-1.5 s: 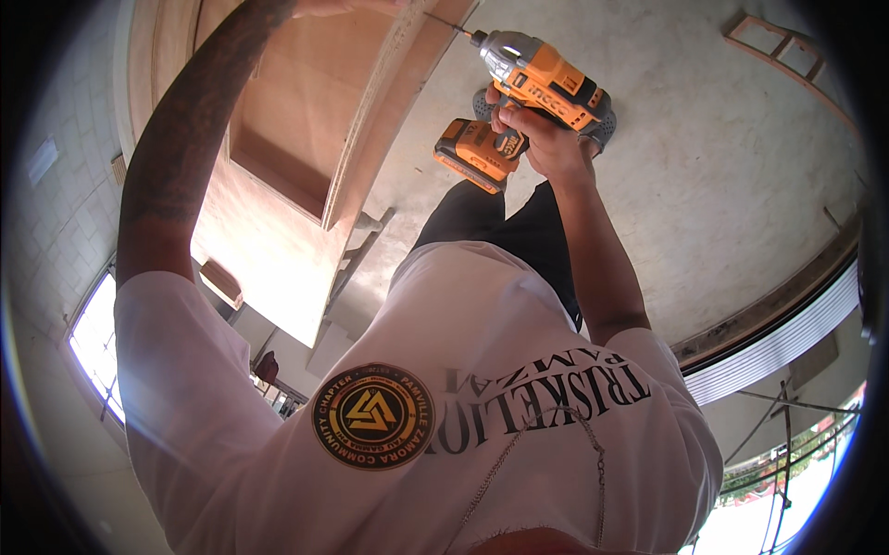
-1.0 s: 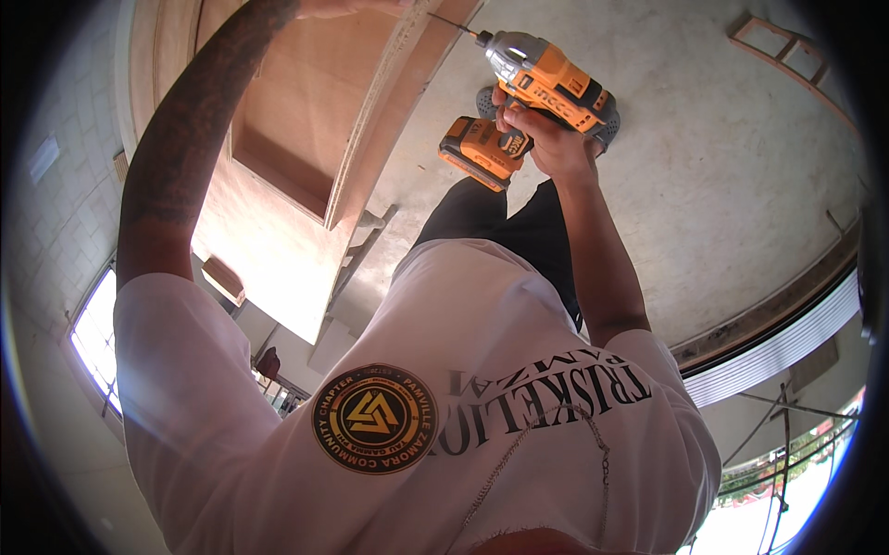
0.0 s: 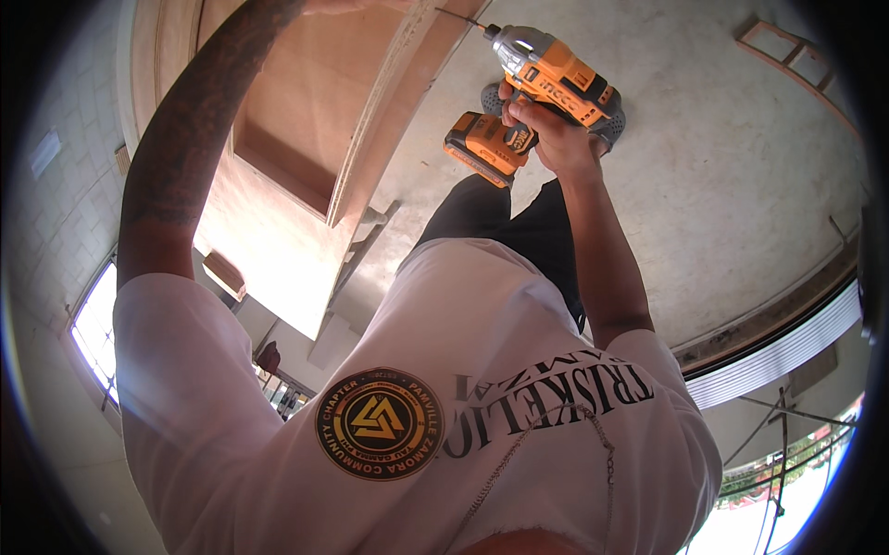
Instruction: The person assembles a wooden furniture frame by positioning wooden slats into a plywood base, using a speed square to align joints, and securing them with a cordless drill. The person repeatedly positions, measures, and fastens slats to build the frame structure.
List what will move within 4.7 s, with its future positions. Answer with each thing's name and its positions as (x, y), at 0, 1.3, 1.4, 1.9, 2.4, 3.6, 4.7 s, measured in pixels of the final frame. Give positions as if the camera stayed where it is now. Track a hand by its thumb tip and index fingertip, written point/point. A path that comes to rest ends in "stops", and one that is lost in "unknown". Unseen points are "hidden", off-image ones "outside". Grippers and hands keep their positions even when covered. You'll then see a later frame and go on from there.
left hand: outside (413, 4)/outside (409, 6)/outside (401, 9)/outside (410, 8)/outside (389, 12)/(395, 26) (399, 15)/(411, 18)

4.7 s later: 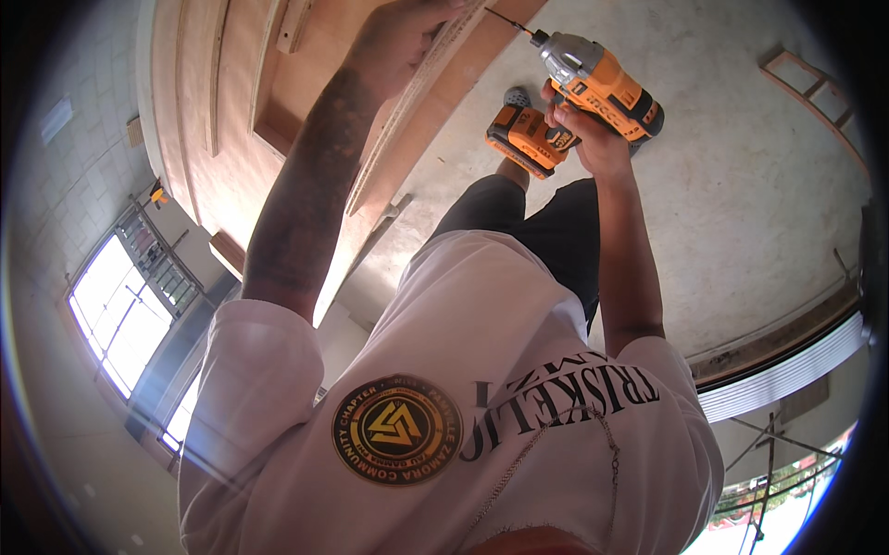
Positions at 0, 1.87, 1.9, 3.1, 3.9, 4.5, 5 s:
orange cordless drill: (583, 103) (595, 121) (595, 121) (601, 137) (597, 138) (599, 142) (597, 146)
black screw: (499, 15) (509, 39) (509, 40) (505, 45) hidden hidden hidden
left hand: (449, 8)/(459, 12) (429, 18)/(444, 7) (429, 18)/(443, 7) (431, 32)/(441, 19) (434, 32)/(421, 34) (426, 34)/(415, 36) (422, 40)/(421, 40)
right hand: (560, 111)/(560, 72) (556, 129)/(554, 104) (556, 128)/(553, 104) (556, 138)/(555, 117) (539, 142)/(551, 110) (547, 132)/(554, 100) (552, 133)/(558, 97)

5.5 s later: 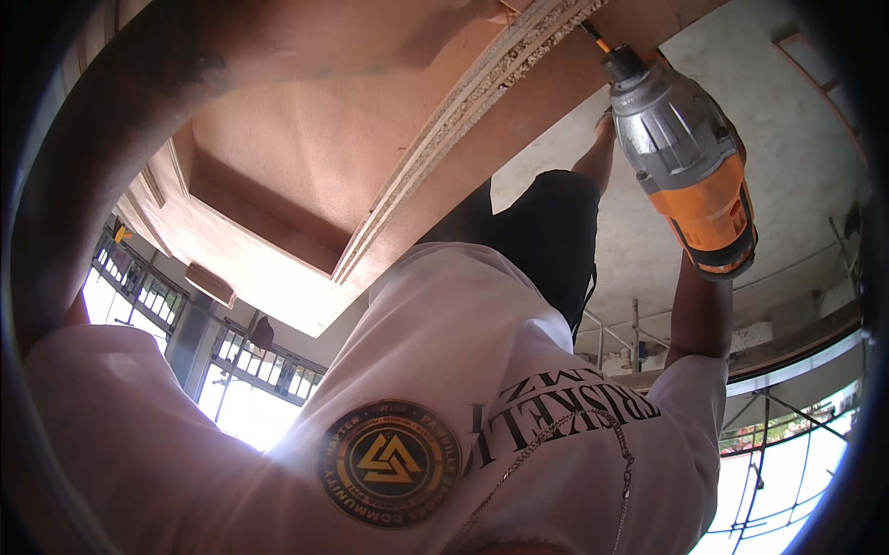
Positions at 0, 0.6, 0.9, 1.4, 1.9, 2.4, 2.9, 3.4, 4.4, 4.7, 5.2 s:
orange cordless drill: (681, 164) (685, 192) (721, 227) (739, 170) (810, 124) hidden hidden hidden hidden hidden hidden
left hand: outside outside (543, 44)/outside (450, 3)/outside outside outside outside outside outside outside/(276, 2) outside
right hand: (658, 153)/(653, 92) (682, 164)/(664, 126) (696, 225)/(719, 214) (718, 168)/(726, 170) (791, 130)/(801, 122) unknown

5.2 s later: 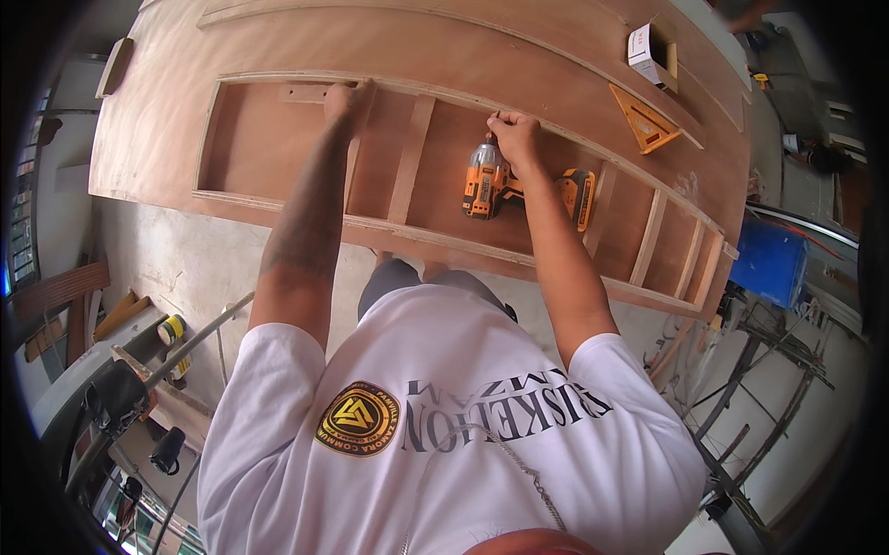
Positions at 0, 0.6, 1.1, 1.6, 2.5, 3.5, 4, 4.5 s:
orange speed square: (643, 122) (643, 122) (643, 122) (643, 122) (642, 123) (351, 75) (246, 133) (326, 118)
black screw: (497, 115) (474, 135) (472, 134) (474, 135) hidden hidden hidden hidden
left hand: (368, 80)/(361, 88) (364, 81)/(358, 87) (366, 95)/(354, 92) (356, 101)/(344, 92) (294, 115)/(296, 101) (400, 163)/(390, 98) (238, 118)/(244, 107) (346, 90)/(352, 84)
right hand: (488, 118)/(486, 121) (463, 143)/(469, 135) (469, 139)/(470, 140) (475, 143)/(474, 149) (636, 145)/(650, 137) (405, 101)/(409, 111) (412, 92)/(418, 79) (431, 99)/(434, 89)

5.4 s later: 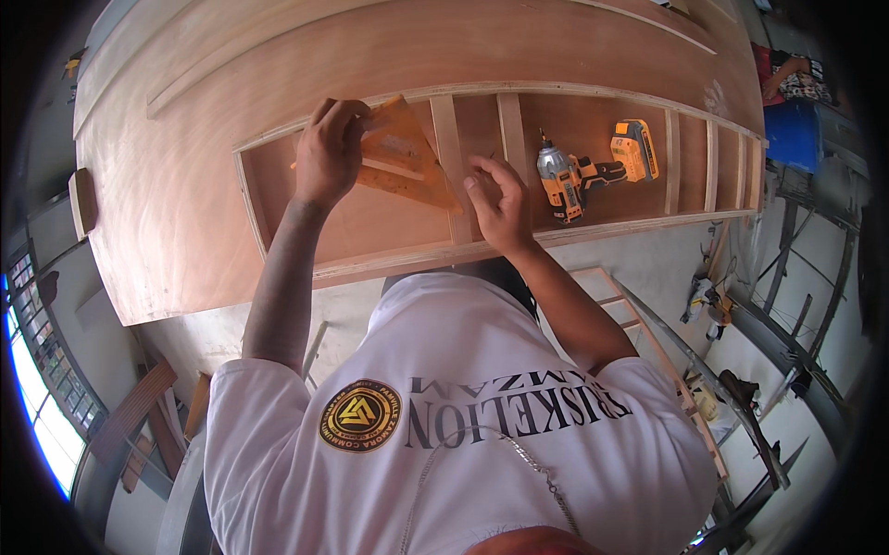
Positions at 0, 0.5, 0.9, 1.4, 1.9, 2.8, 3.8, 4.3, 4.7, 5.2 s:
orange speed square: (396, 155) (478, 133) (455, 134) (472, 145) (469, 147) (462, 133) (456, 128) (451, 126) stops
short wooden slat: (451, 166) (451, 166) (451, 166) (451, 166) (451, 166) (431, 165) stops
black screw: hidden hidden hidden hidden (500, 87) (475, 77) stops
left hand: (361, 115)/(364, 111) (428, 131)/(430, 131) (410, 135)/(412, 133) (477, 138)/(479, 134) (442, 182)/(441, 165) (436, 134)/(417, 122) (419, 142)/(408, 113) (422, 141)/(408, 114) stops
right hand: (470, 182)/(469, 163) (541, 164)/(564, 123) (550, 153)/(575, 119) (497, 150)/(487, 148) (491, 103)/(491, 98) (481, 89)/(480, 85) (481, 87)/(478, 83) stops

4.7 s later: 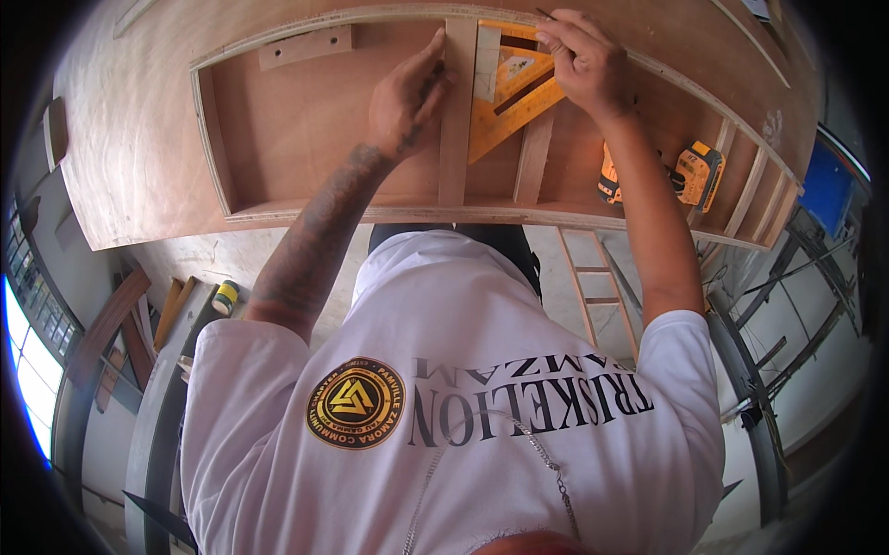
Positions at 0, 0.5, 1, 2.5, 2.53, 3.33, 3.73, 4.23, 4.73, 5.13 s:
orange speed square: (507, 80) (507, 81) (507, 78) (510, 76) (510, 76) (510, 139) (511, 151) stops
left hand: (446, 80)/(440, 35) (455, 85)/(439, 37) (444, 70)/(437, 29) (456, 65)/(452, 32) (453, 63)/(449, 32) (382, 100)/(430, 83) (416, 153)/(411, 132) (438, 170)/(432, 135) stops
right hand: (546, 29)/(542, 21) (552, 29)/(543, 20) (550, 27)/(547, 18) (543, 29)/(545, 28) (546, 30)/(548, 29) (587, 193)/(583, 167) (521, 197)/(514, 189) (512, 198)/(505, 192) stops

